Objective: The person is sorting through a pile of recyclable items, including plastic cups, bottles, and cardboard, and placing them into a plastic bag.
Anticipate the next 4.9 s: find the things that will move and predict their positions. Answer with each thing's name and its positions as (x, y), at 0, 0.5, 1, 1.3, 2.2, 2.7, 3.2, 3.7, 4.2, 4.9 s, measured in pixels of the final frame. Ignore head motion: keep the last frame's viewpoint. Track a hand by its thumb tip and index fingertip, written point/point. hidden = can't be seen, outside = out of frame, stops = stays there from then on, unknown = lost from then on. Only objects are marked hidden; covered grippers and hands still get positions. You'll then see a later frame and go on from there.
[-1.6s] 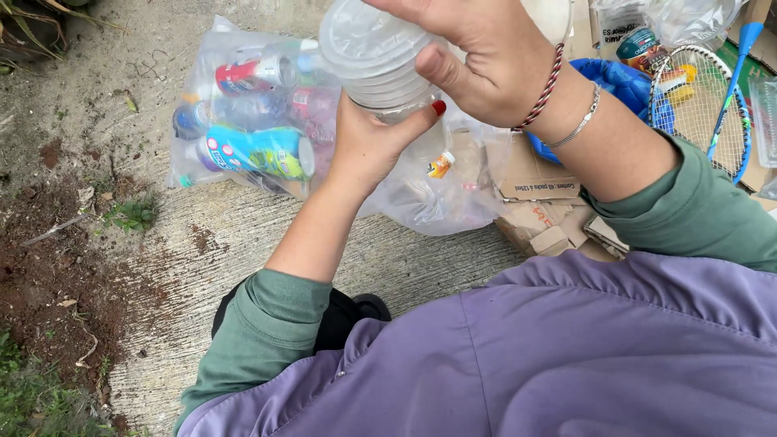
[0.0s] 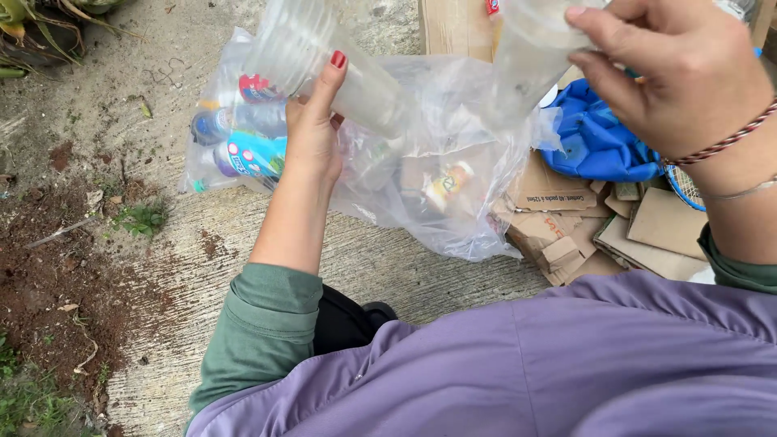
stack of clear plastic cups: (328, 67) (379, 69) (398, 98) (420, 105) (443, 51) (487, 86) (418, 52) (396, 36) (377, 47) (294, 35)
clear plastic cup: hidden (467, 163) (488, 167) (481, 145) hidden hidden hidden hidden hidden hidden
clear plastic cup: (710, 30) (710, 30) (710, 30) (710, 30) (710, 30) (710, 30) (711, 14) outside (505, 60) (477, 94)
left hand: (338, 66)/(334, 53) (402, 79)/(388, 73) (416, 89)/(407, 101) (438, 96)/(431, 95) (459, 132)/(406, 61) (473, 152)/(436, 47) (437, 122)/(380, 48) (442, 114)/(389, 48) (438, 106)/(390, 79) (352, 60)/(317, 45)

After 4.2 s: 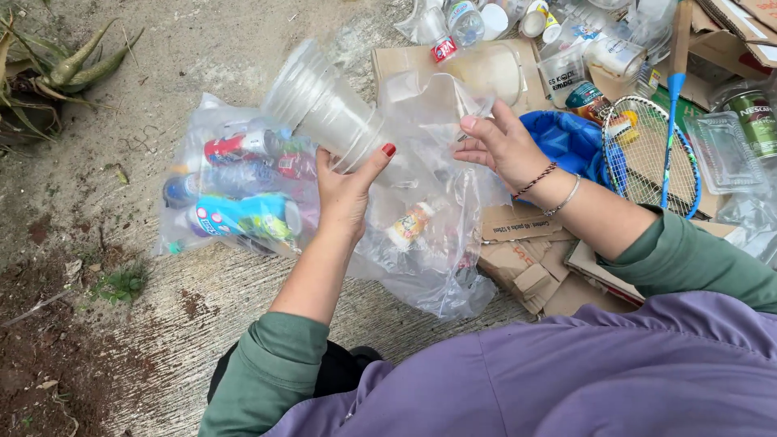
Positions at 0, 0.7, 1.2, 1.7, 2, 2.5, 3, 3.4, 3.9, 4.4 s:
stack of clear plastic cups: (328, 107) (247, 106) (290, 105) (332, 103) (334, 105) (381, 98) (397, 78) (358, 92) (326, 132) (331, 145)
clear plastic cup: (443, 112) (417, 148) (388, 162) (395, 176) (393, 179) (408, 193) (391, 174) (363, 180) (279, 169) (246, 139)
left hand: (389, 156)/(345, 131) (302, 125)/(272, 109) (362, 138)/(315, 111) (391, 150)/(331, 113) (393, 147)/(338, 120) (409, 165)/(381, 111) (417, 193)/(377, 120) (423, 192)/(403, 139) (305, 186)/(287, 146) (293, 157)/(234, 118)
right hand: (471, 119)/(468, 99) (430, 177)/(422, 89) (398, 198)/(403, 75) (399, 206)/(392, 106) (394, 208)/(390, 105) (416, 197)/(382, 147) (414, 167)/(398, 99) (429, 71)/(436, 36) (351, 127)/(361, 89) (316, 143)/(369, 117)

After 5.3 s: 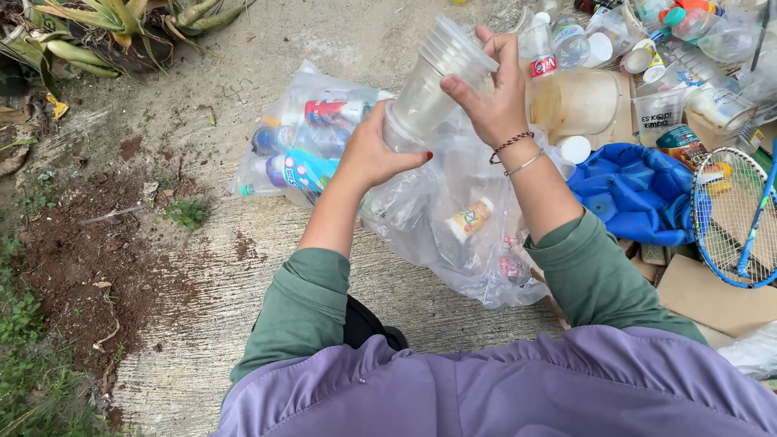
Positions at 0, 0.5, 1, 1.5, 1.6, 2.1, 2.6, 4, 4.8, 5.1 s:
stack of clear plastic cups: (437, 83) (403, 88) (345, 85) (485, 87) (479, 94) (442, 105) (364, 88) (396, 85) (415, 66) (392, 54)
clear cup with black lettering: (658, 113) (658, 113) (658, 113) (658, 113) (658, 113) (658, 113) (658, 113) (658, 113) (652, 105) (649, 89)
left hand: (426, 156)/(402, 103) (425, 126)/(380, 77) (383, 95)/(354, 71) (431, 198)/(386, 143) (430, 193)/(388, 145) (438, 161)/(402, 111) (393, 133)/(353, 99) (424, 143)/(400, 111) (443, 130)/(423, 98) (421, 125)/(399, 91)
right hand: (444, 79)/(493, 39) (405, 84)/(419, 29) (404, 169)/(434, 101) (470, 103)/(540, 48) (465, 105)/(534, 58) (476, 101)/(493, 71) (554, 134)/(546, 152) (519, 207)/(531, 178) (609, 132)/(660, 90) (620, 115)/(644, 74)

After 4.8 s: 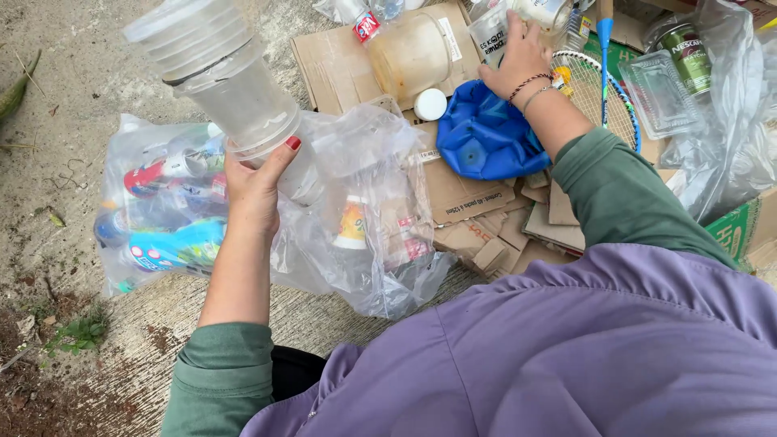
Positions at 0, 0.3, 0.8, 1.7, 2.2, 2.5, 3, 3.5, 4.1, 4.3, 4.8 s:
stack of clear plastic cups: (231, 91) (197, 87) (200, 82) (224, 78) (305, 106) (336, 131) (327, 150) (349, 155) (293, 129) (269, 122) (285, 117)
clear cup with black lettering: (492, 36) (493, 14) (477, 17) (478, 27) stops
clear plastic cup: hidden hidden hidden outside (416, 57) (381, 139) (372, 163) (385, 165) (370, 150) (359, 145) (357, 153)
left hand: (296, 146)/(263, 119) (271, 150)/(234, 121) (273, 141)/(234, 112) (287, 133)/(250, 104) (329, 173)/(328, 130) (346, 194)/(348, 152) (341, 200)/(345, 166) (352, 218)/(349, 182) (324, 183)/(316, 153) (306, 168)/(301, 142) (311, 178)/(309, 149)
right hand: (477, 69)/(504, 11) (486, 44)/outside (478, 37)/outside outside (442, 89)/(437, 87) (399, 165)/(388, 160) (381, 184)/(374, 171) (382, 183)/(369, 160) (371, 176)/(372, 139) (364, 166)/(369, 132) (356, 178)/(344, 106)

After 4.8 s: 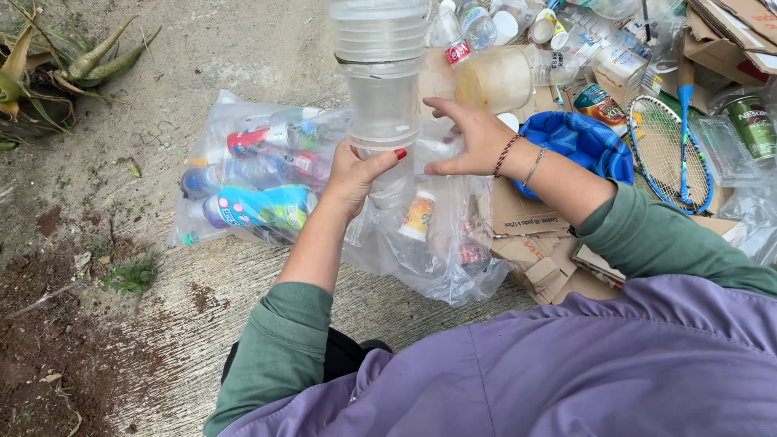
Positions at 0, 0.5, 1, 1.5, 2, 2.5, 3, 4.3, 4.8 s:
stack of clear plastic cups: (384, 97) (278, 91) (324, 111) (365, 119) (390, 126) (399, 82) (469, 108) (501, 145) (501, 145)
clear plastic bag of bottles: (334, 194) (334, 194) (334, 194) (334, 194) (334, 194) (334, 194) (334, 194) (354, 171) (341, 168)
green Nescafe can: (753, 127) (753, 127) (753, 127) (753, 127) (753, 127) (753, 127) (736, 136) (691, 92) (372, 157)
clear plastic cup: (435, 143) (407, 158) (407, 159) (438, 150) (444, 168) hidden hidden hidden hidden
left hand: (396, 154)/(393, 131) (326, 115)/(313, 100) (370, 130)/(354, 119) (385, 141)/(369, 121) (417, 153)/(409, 143) (436, 155)/(427, 143) (497, 173)/(471, 186) (398, 162)/(385, 136) (448, 166)/(445, 149)
right hand: (430, 166)/(432, 99) (421, 199)/(407, 130) (395, 205)/(412, 136) (419, 186)/(429, 121) (426, 193)/(427, 162) (507, 154)/(514, 102) (742, 156)/(764, 147) (720, 103)/(740, 84) (427, 189)/(417, 180)

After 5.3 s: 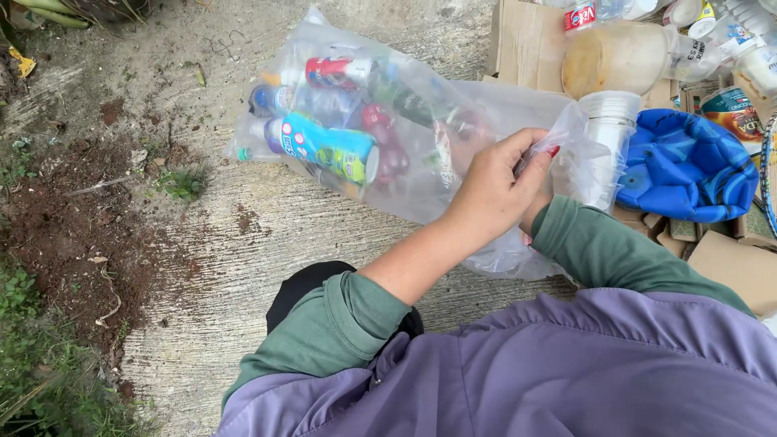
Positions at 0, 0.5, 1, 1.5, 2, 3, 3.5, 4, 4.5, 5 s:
clear plastic bag of bottles: (413, 140) (397, 119) (402, 113) (425, 108) (415, 111) hidden hidden hidden (491, 115) (442, 120)
HIT spray can with orange cap: hidden hidden hidden hidden hidden outside outside outside (662, 189) (425, 109)
left hand: (545, 154)/(550, 140) (542, 155)/(551, 143) (537, 86)/(545, 79) (568, 43)/(569, 45) (565, 38)/(574, 34) unknown
right hand: (457, 199)/(439, 181) (428, 146)/(412, 133) (491, 132)/(479, 124) (757, 302)/outside outside outside outside outside (740, 200)/(691, 180) (443, 141)/(455, 94)

